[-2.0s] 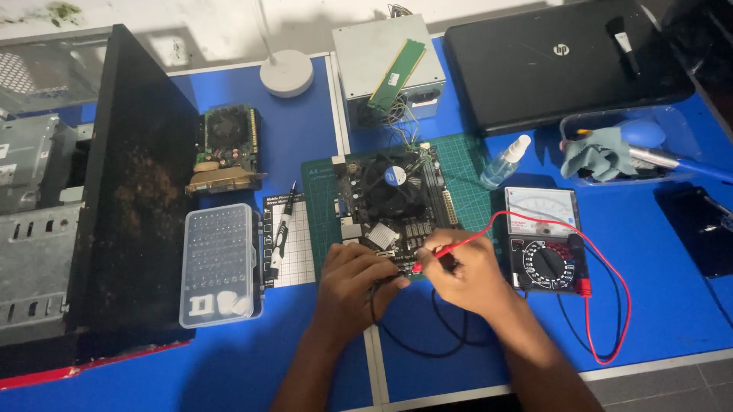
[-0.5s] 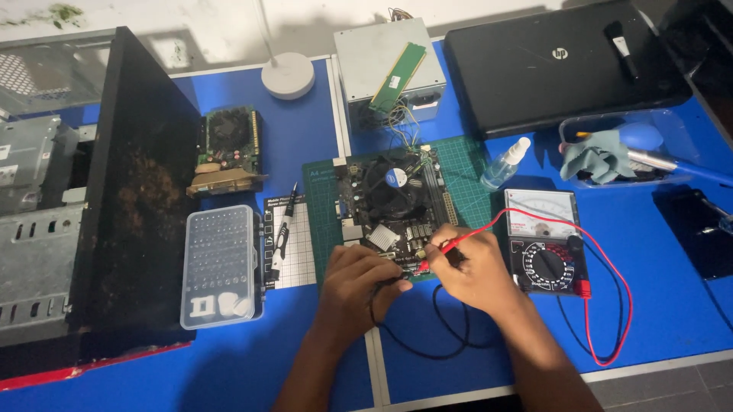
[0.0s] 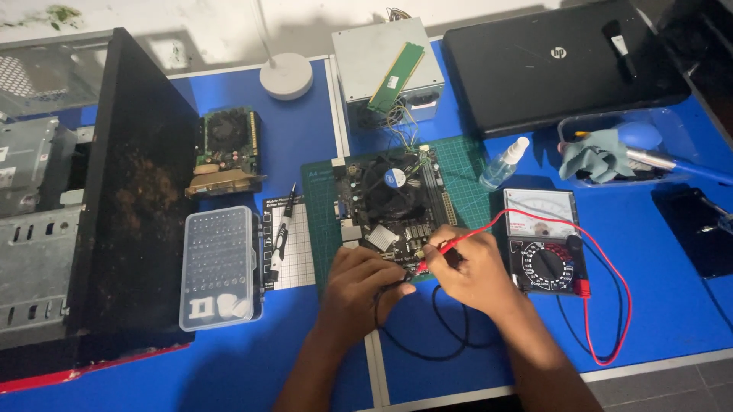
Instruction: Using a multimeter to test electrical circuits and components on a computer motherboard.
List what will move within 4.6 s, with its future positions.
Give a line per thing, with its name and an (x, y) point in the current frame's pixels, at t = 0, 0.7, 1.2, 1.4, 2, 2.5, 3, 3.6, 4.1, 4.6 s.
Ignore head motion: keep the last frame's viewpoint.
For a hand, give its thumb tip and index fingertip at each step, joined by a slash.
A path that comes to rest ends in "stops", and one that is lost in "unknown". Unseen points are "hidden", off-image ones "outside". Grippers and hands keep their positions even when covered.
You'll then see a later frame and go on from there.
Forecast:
red multimeter probe: (441, 252) (443, 252) (443, 252) (442, 252) (442, 253) (452, 247) (458, 250) (456, 276) stops
right hand: (428, 244)/(435, 260) (430, 243)/(441, 261) (431, 244)/(440, 262) (428, 246)/(436, 262) (428, 247)/(436, 262) (439, 239)/(444, 255) (445, 246)/(452, 259) (445, 271)/(448, 281) (447, 267)/(450, 273) (446, 269)/(449, 275)

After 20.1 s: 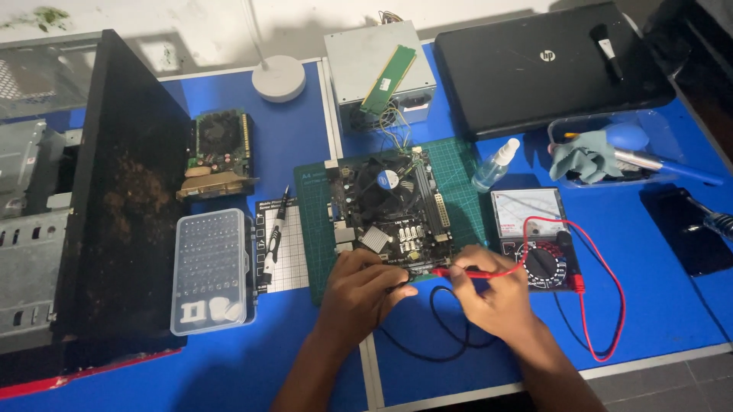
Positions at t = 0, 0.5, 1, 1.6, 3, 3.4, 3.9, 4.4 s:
red multimeter probe: (464, 274) (483, 258) (471, 247) (474, 237) (452, 225) (446, 228) stops
black multimeter probe: (394, 286) (390, 281) (372, 272) (368, 258) (397, 255) stops
left hand: (413, 290)/(404, 282) (410, 276)/(406, 271) (393, 267)/(389, 256) (392, 255)/(388, 249) (413, 258)/(411, 244) (417, 256)/(412, 247) stops
right hand: (455, 264)/(458, 274) (484, 248)/(481, 254) (470, 247)/(470, 238) (469, 238)/(462, 232) (448, 221)/(446, 225) (442, 226)/(440, 226) stops

